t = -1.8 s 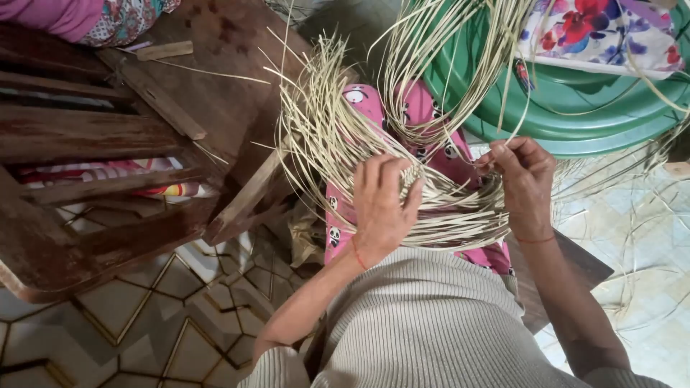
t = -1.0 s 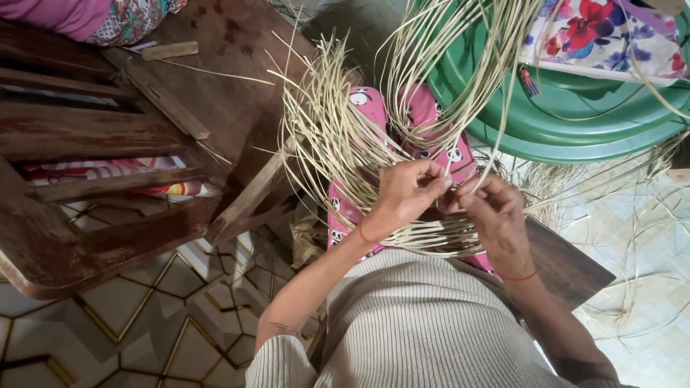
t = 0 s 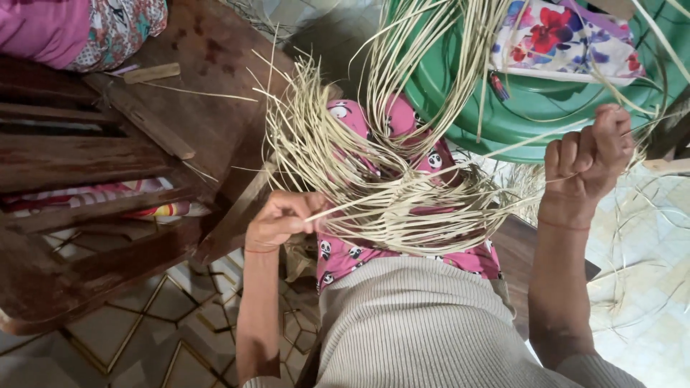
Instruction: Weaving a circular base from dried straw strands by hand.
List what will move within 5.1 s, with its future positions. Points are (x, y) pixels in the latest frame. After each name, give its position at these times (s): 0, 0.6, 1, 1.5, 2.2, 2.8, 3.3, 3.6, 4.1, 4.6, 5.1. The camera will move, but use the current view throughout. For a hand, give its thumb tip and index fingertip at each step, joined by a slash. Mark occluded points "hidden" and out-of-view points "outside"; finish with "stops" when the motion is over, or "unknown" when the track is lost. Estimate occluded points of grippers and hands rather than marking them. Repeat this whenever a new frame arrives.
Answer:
woven straw base with loose strand ends: (404, 205) (404, 205) (404, 205) (404, 205) (396, 212) (392, 214) (394, 215) (394, 214) (381, 212) (383, 206) (397, 194)
single straw strand: (453, 168) (354, 120) (395, 104) (223, 116) hidden hidden hidden hidden hidden hidden hidden
left hand: (308, 226)/(312, 230) (331, 166)/(325, 158) (432, 191)/(430, 182) (250, 95)/(177, 95) (385, 201)/(401, 178) (391, 204)/(386, 208) (388, 210)/(371, 215) (387, 205)/(378, 205) (374, 204)/(367, 197) (372, 187)/(372, 189) (376, 175)/(374, 180)
right hand: (604, 118)/(600, 120) (672, 47)/(666, 27) (433, 195)/(424, 195) (459, 194)/(454, 197) (414, 216)/(408, 213) (408, 220)/(400, 210) (412, 214)/(402, 205) (406, 196)/(401, 188) (391, 194)/(390, 188) (396, 180)/(396, 174) (431, 177)/(424, 174)

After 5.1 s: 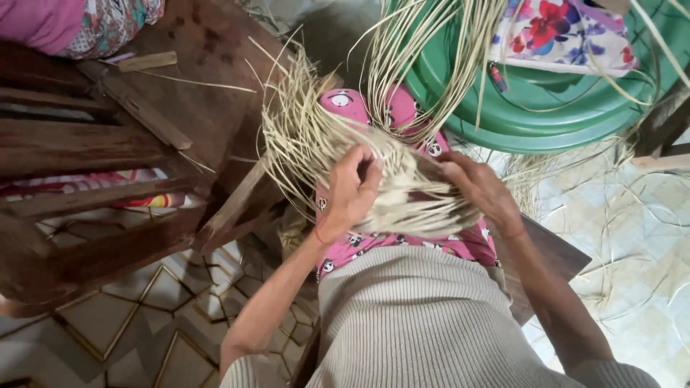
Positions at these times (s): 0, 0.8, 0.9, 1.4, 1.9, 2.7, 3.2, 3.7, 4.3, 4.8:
woven straw base with loose strand ends: (401, 181) (388, 184) (386, 182) (379, 179) (380, 182) (386, 183) (387, 187) stops
left hand: (379, 164)/(377, 169) (379, 181)/(378, 183) (383, 181)/(379, 181) (367, 177)/(367, 177) (362, 178)/(366, 179) (378, 172)/(377, 173) (377, 183)/(371, 185) (377, 184)/(380, 183) (372, 174)/(374, 167) (378, 174)/(374, 174)
right hand: (434, 164)/(426, 163) (360, 143)/(395, 149) (332, 136)/(361, 149) (351, 119)/(378, 129) (371, 168)/(375, 162) (390, 182)/(394, 180) (388, 185)/(391, 181) (388, 173)/(379, 177) (374, 175)/(384, 174) (387, 189)/(394, 188)

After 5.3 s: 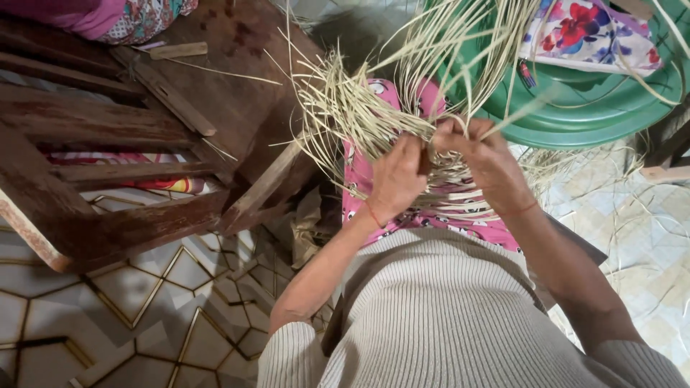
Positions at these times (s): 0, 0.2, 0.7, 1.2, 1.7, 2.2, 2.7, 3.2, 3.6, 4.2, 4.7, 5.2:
left hand: (429, 154)/(424, 154) (423, 154)/(417, 156) (417, 152)/(415, 151) (422, 146)/(417, 151) (417, 151)/(414, 151) (422, 152)/(414, 153) (418, 144)/(421, 152) (427, 145)/(420, 152) (439, 145)/(427, 145) (426, 144)/(425, 149) (439, 151)/(431, 144) (432, 141)/(439, 143)
right hand: (441, 135)/(437, 140) (436, 142)/(438, 132) (425, 154)/(426, 145) (432, 150)/(446, 143) (430, 159)/(427, 160) (440, 132)/(438, 129) (428, 150)/(438, 145) (443, 154)/(448, 151) (456, 138)/(451, 132) (436, 148)/(440, 140) (447, 126)/(455, 120) (446, 158)/(459, 148)

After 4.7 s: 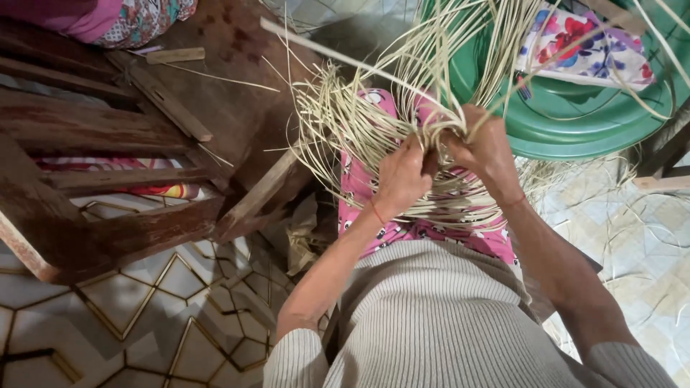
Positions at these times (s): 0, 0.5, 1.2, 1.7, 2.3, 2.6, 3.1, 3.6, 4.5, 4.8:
woven straw base with loose strand ends: (437, 172) (428, 172) (434, 179) (429, 176) (412, 187) (416, 189) (418, 184) (418, 183) (429, 183) (429, 179)
left hand: (435, 163)/(427, 156) (428, 153)/(435, 156) (434, 156)/(429, 158) (426, 152)/(423, 151) (235, 53)/(248, 57) (257, 72)/(248, 88) (397, 170)/(358, 144) (419, 173)/(403, 193) (426, 182)/(422, 177) (430, 173)/(426, 175)
right hand: (443, 137)/(451, 132) (442, 170)/(455, 160) (439, 172)/(451, 160) (435, 204)/(435, 199) (451, 215)/(429, 206) (452, 219)/(430, 209) (437, 218)/(436, 225) (444, 220)/(447, 222) (442, 166)/(447, 166) (440, 153)/(442, 150)

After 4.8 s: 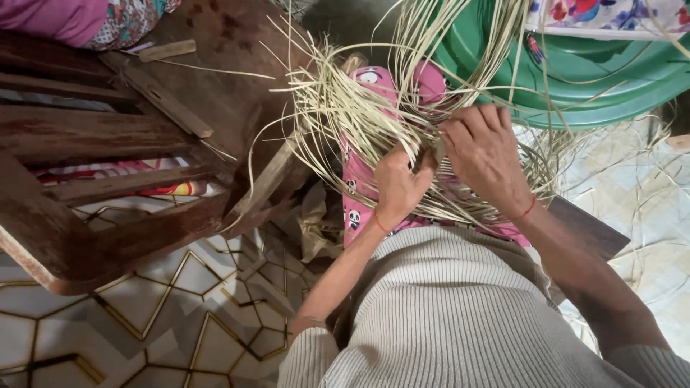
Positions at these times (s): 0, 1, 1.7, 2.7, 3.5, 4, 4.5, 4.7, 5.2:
left hand: (433, 158)/(429, 160) (434, 152)/(423, 154) (452, 156)/(438, 156) (438, 150)/(422, 165) (436, 142)/(415, 158) (423, 147)/(419, 152) (429, 153)/(428, 152) (429, 153)/(428, 154) (434, 151)/(427, 150)
right hand: (441, 135)/(444, 132) (453, 156)/(452, 150) (460, 145)/(459, 154) (440, 183)/(441, 159) (443, 187)/(438, 167) (441, 155)/(444, 153) (446, 162)/(450, 158) (450, 162)/(447, 161) (445, 143)/(442, 138)

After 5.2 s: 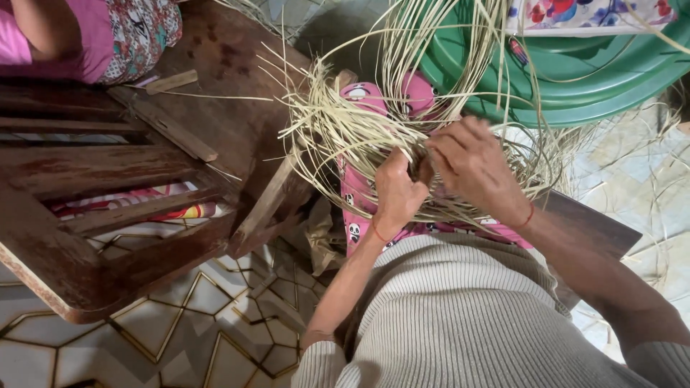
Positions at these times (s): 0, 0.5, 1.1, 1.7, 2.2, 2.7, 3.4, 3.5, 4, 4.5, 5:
woven straw base with loose strand ends: (427, 175) (427, 174) (434, 174) (430, 167) (429, 166) (407, 149) (405, 158) (403, 163) (409, 159) (422, 205) (410, 185)
left hand: (423, 162)/(416, 162) (424, 157)/(421, 161) (434, 167)/(426, 164) (423, 153)/(416, 173) (420, 151)/(414, 171) (383, 135)/(390, 153) (381, 149)/(382, 154) (350, 139)/(351, 142) (336, 200)/(355, 216) (316, 132)/(339, 117) (319, 152)/(322, 169)
right hand: (432, 154)/(428, 150) (430, 174)/(432, 165) (440, 159)/(437, 168) (446, 154)/(458, 155) (482, 180)/(483, 175) unknown

